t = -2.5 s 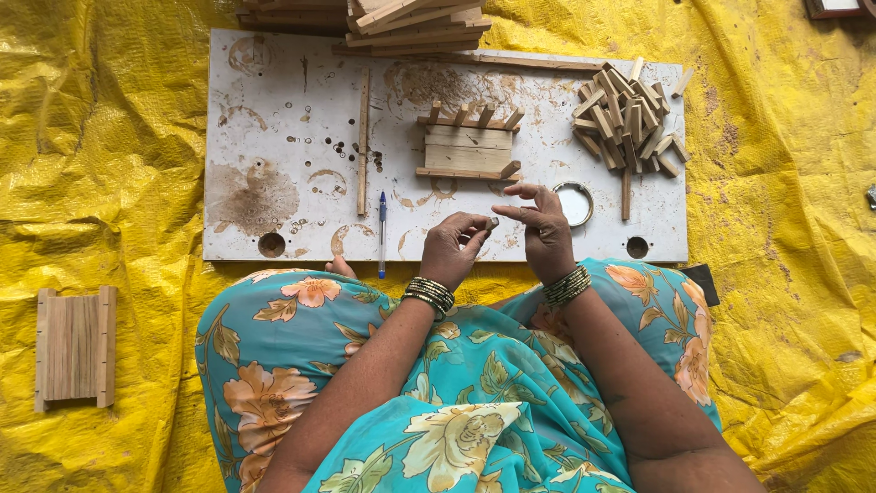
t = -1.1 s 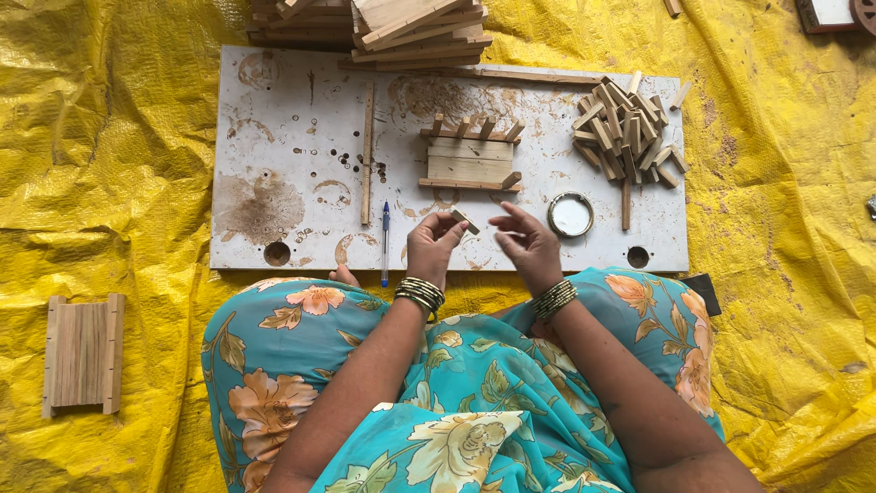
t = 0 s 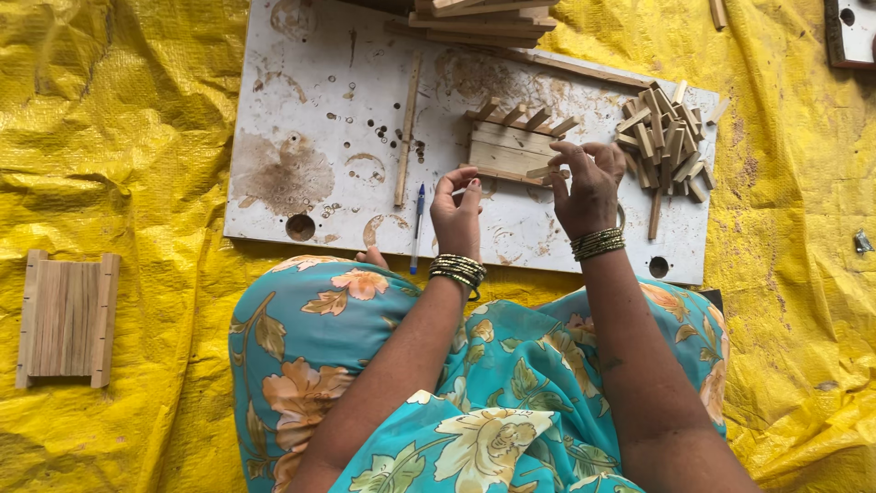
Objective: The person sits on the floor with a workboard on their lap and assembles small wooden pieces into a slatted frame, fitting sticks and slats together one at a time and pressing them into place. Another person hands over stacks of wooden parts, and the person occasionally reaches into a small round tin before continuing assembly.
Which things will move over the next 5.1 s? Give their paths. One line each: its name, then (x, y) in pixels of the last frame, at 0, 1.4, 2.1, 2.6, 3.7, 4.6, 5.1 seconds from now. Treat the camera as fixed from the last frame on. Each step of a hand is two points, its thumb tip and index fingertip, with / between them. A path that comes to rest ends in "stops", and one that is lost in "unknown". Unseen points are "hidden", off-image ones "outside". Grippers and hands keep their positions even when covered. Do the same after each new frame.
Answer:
right hand: (552, 172)/(552, 148) (545, 178)/(543, 169) (542, 176)/(539, 169) (541, 176)/(539, 169) (534, 184)/(529, 161) (530, 176)/(532, 166) (530, 179)/(532, 169)

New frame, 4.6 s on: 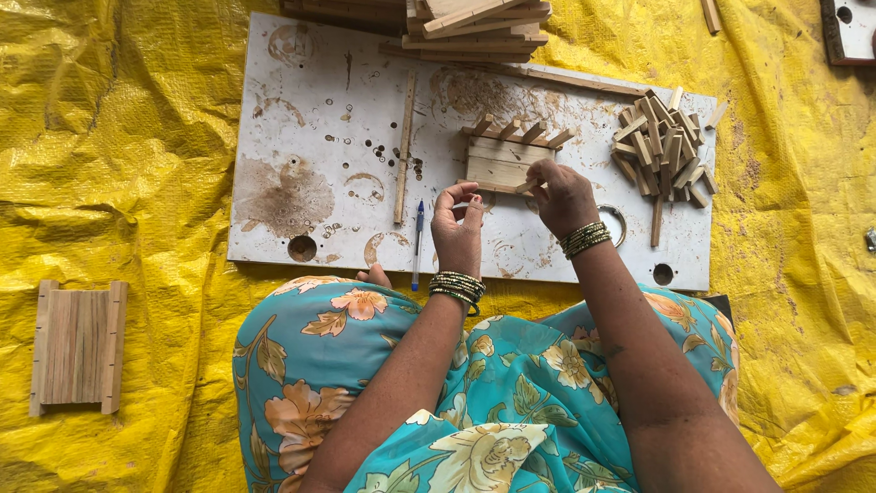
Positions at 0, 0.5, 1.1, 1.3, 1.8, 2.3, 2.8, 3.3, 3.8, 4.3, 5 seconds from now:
left hand: (480, 198)/(476, 187) (481, 198)/(475, 187) (480, 197)/(475, 185) (480, 196)/(474, 185) (480, 196)/(474, 185) (480, 198)/(474, 185) (455, 201)/(451, 188) (421, 207)/(427, 195) (431, 207)/(425, 188) (424, 201)/(424, 180) (376, 219)/(379, 208)
right hand: (532, 185)/(534, 175) (532, 188)/(533, 177) (530, 185)/(532, 177) (530, 185)/(532, 177) (528, 188)/(529, 171) (527, 191)/(528, 161) (627, 205)/(653, 182) (503, 231)/(495, 210) (554, 204)/(562, 181) (571, 195)/(567, 175) (590, 183)/(614, 157)

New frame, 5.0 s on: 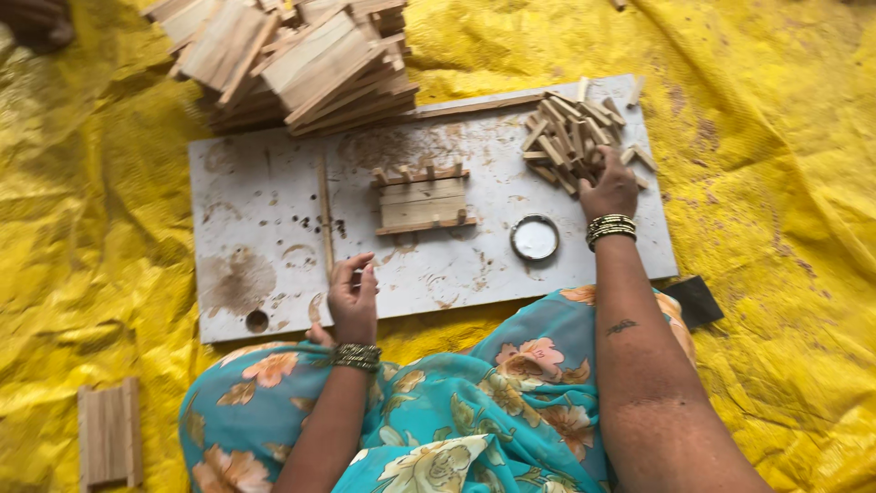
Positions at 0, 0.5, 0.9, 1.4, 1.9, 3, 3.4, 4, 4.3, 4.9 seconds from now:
left hand: (370, 268)/(371, 257) (400, 255)/(393, 240) (437, 236)/(425, 206) (446, 233)/(441, 209) (441, 230)/(440, 216) (443, 230)/(441, 214) (445, 228)/(442, 212) (447, 229)/(439, 209) (419, 221)/(406, 200) (352, 276)/(350, 264)
right hand: (584, 177)/(600, 145) (576, 167)/(588, 148) (475, 218)/(471, 181) (473, 224)/(466, 181) (475, 224)/(466, 182) (480, 221)/(473, 179) (481, 221)/(475, 179) (486, 220)/(478, 179) (546, 179)/(546, 148) (564, 168)/(600, 140)

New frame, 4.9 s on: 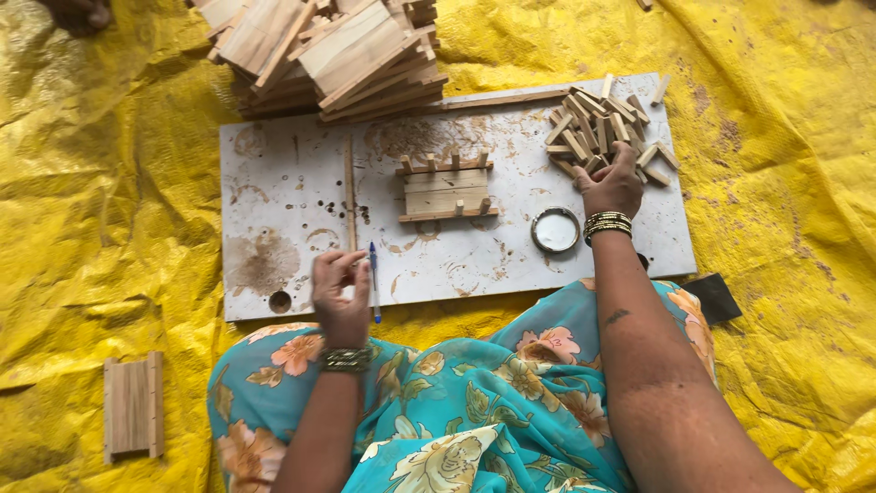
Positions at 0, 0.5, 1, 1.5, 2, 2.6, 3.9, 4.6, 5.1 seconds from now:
short wooden stick: hidden (603, 157) (492, 260) (450, 277) (460, 260) (473, 263) (483, 263) (494, 262) (486, 268)
left hand: (367, 265)/(366, 253) (410, 256)/(408, 243) (481, 285)/(471, 250) (447, 280)/(447, 268) (464, 259)/(457, 251) (479, 264)/(473, 258) (493, 264)/(495, 253) (499, 266)/(501, 253) (490, 274)/(491, 261)
right hand: (580, 168)/(617, 141) (591, 153)/(629, 121) (495, 254)/(513, 217) (582, 204)/(566, 177) (586, 225)/(573, 185) (613, 217)/(591, 178) (552, 261)/(514, 244) (546, 258)/(506, 251) (618, 224)/(596, 209)

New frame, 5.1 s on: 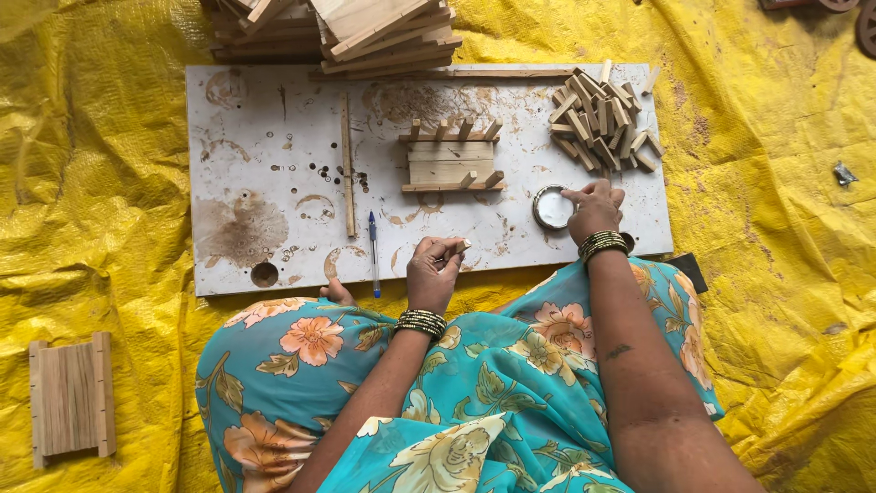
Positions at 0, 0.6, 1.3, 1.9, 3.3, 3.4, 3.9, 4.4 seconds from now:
short wooden stick: (458, 248) (470, 243) (474, 237) (472, 234) (472, 237) (472, 237) (469, 236) (465, 238)
right hand: (578, 210)/(559, 195) (572, 223)/(560, 199) (523, 240)/(486, 228) (520, 238)/(485, 222) (506, 231)/(469, 222) (511, 229)/(471, 217) (509, 238)/(479, 222) (508, 241)/(474, 224)

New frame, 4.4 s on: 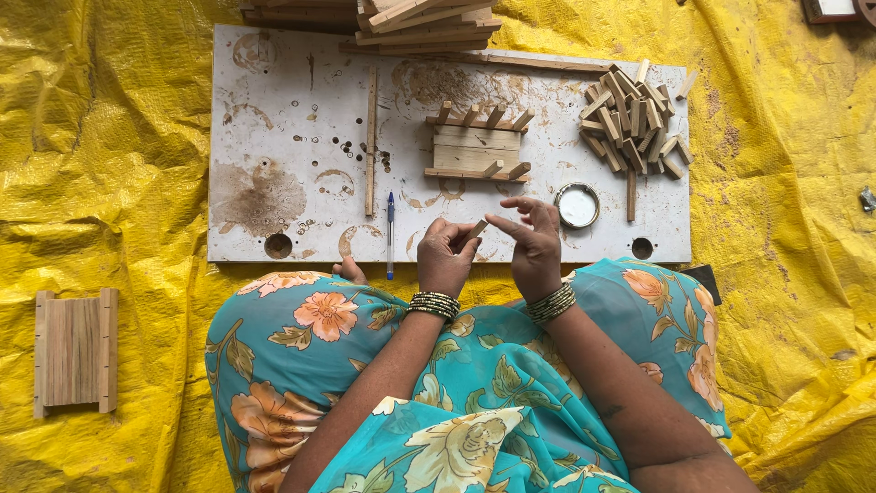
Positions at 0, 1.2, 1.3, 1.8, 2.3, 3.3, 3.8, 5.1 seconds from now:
short wooden stick: (475, 230) (468, 220) (454, 215) (387, 193) (392, 180) (400, 184) stops
left hand: (480, 240)/(478, 229) (468, 232)/(467, 216) (454, 229)/(451, 213) (386, 202)/(380, 192) (390, 184)/(391, 171) (398, 192)/(409, 168) (397, 192)/(407, 170) (400, 194)/(412, 178)
right hand: (520, 236)/(487, 217) (542, 218)/(524, 197) (558, 202)/(549, 180) (580, 158)/(586, 133) (537, 161)/(536, 136) (531, 166)/(526, 143) (528, 165)/(523, 143) (486, 191)/(495, 153)

